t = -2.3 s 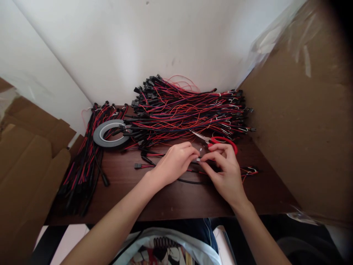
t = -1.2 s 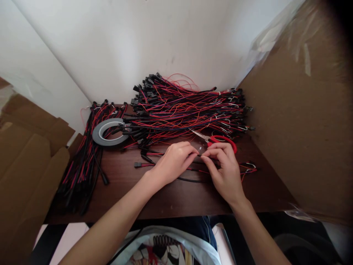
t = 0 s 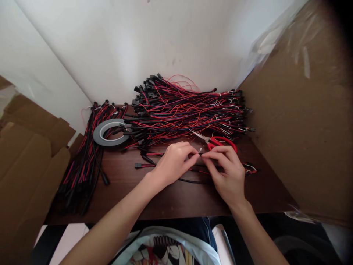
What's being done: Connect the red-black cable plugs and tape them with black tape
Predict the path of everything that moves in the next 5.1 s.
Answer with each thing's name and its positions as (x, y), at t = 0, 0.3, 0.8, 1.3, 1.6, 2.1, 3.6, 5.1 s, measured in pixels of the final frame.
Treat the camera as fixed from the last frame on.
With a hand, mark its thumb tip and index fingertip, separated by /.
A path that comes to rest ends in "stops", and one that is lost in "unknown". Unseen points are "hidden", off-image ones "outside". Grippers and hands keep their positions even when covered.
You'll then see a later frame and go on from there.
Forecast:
red-black cable with plugs: (200, 155) (200, 154) (201, 154) (201, 154) (200, 155) (199, 155) (197, 155) (191, 164)
left hand: (198, 155)/(198, 157) (198, 156)/(198, 157) (198, 154)/(201, 155) (198, 155)/(199, 156) (198, 155)/(196, 157) (197, 154)/(193, 158) (195, 154)/(193, 157) (146, 156)/(150, 153)
right hand: (205, 157)/(201, 156) (205, 156)/(201, 155) (206, 156)/(201, 155) (205, 156)/(201, 157) (203, 156)/(201, 158) (201, 157)/(197, 158) (200, 157)/(196, 157) (253, 174)/(241, 165)

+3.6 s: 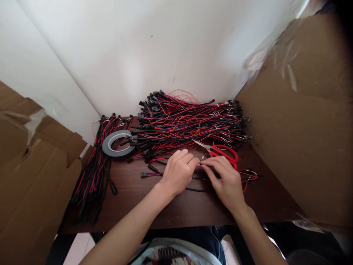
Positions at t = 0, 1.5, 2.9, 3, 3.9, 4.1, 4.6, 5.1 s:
red-black cable with plugs: (200, 163) (195, 172) (194, 171) (193, 170) (186, 169) (187, 170) stops
left hand: (198, 162)/(197, 165) (153, 165)/(156, 162) (169, 166)/(168, 167) (169, 164)/(168, 166) (159, 161)/(163, 162) (161, 163)/(165, 164) (163, 167)/(169, 168) (163, 167)/(169, 169)
right hand: (203, 165)/(199, 165) (257, 182)/(245, 173) (205, 170)/(204, 171) (206, 170)/(205, 171) (209, 169)/(209, 173) (203, 174)/(203, 172) (202, 174)/(198, 173) (199, 174)/(198, 171)

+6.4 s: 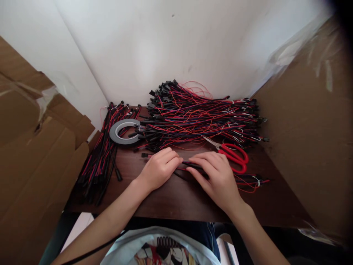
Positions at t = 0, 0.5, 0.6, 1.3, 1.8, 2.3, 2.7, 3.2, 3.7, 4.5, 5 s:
left hand: (183, 162)/(182, 164) (184, 163)/(186, 159) (186, 163)/(187, 156) (186, 161)/(185, 162) (182, 161)/(183, 160) stops
right hand: (190, 168)/(190, 161) (186, 161)/(184, 165) (186, 160)/(185, 163) (188, 163)/(184, 165) (196, 161)/(192, 162) (200, 159)/(197, 159) (198, 159)/(196, 161) (197, 160)/(195, 164) (198, 160)/(197, 164) (198, 161)/(199, 162) (191, 163)/(190, 159)

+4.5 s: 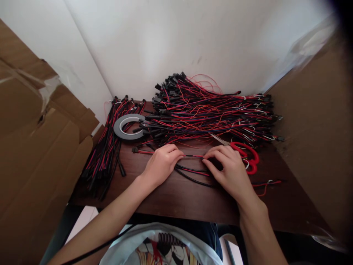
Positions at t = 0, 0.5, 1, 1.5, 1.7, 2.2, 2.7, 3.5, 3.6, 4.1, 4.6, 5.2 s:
red-black cable with plugs: (190, 156) (190, 157) (191, 160) (191, 163) (194, 160) (197, 160) (199, 160) (189, 159) (189, 159) (187, 160) (187, 159) (195, 162)
left hand: (183, 156)/(184, 158) (184, 156)/(185, 157) (182, 157)/(181, 162) (186, 161)/(182, 163) (183, 159)/(183, 156) (175, 154)/(178, 148) (168, 151)/(174, 154) (180, 156)/(182, 156) (180, 157)/(182, 156) (179, 158)/(181, 158) (180, 158)/(180, 157) (178, 156)/(180, 154)
right hand: (204, 159)/(205, 160) (197, 161)/(195, 156) (198, 162)/(198, 168) (198, 165)/(199, 171) (201, 163)/(201, 168) (205, 161)/(206, 167) (208, 162)/(209, 169) (191, 160)/(188, 160) (191, 160)/(188, 161) (191, 160)/(190, 164) (191, 162)/(188, 163) (208, 156)/(202, 154)

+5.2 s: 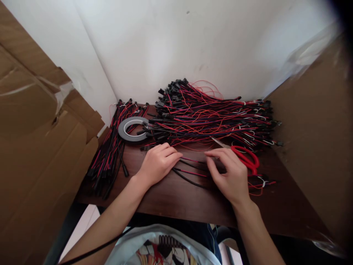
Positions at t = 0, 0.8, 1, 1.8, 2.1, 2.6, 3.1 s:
red-black cable with plugs: (196, 163) (198, 164) (197, 163) (200, 164) (206, 158) (201, 161) (200, 160)
left hand: (181, 156)/(182, 155) (176, 157)/(184, 158) (172, 154)/(186, 150) (175, 154)/(177, 157) (175, 151)/(178, 151) stops
right hand: (209, 157)/(204, 155) (206, 163)/(200, 164) (211, 163)/(205, 163) (265, 183)/(254, 175) (284, 177)/(274, 173) (267, 178)/(257, 175) (254, 183)/(251, 183)

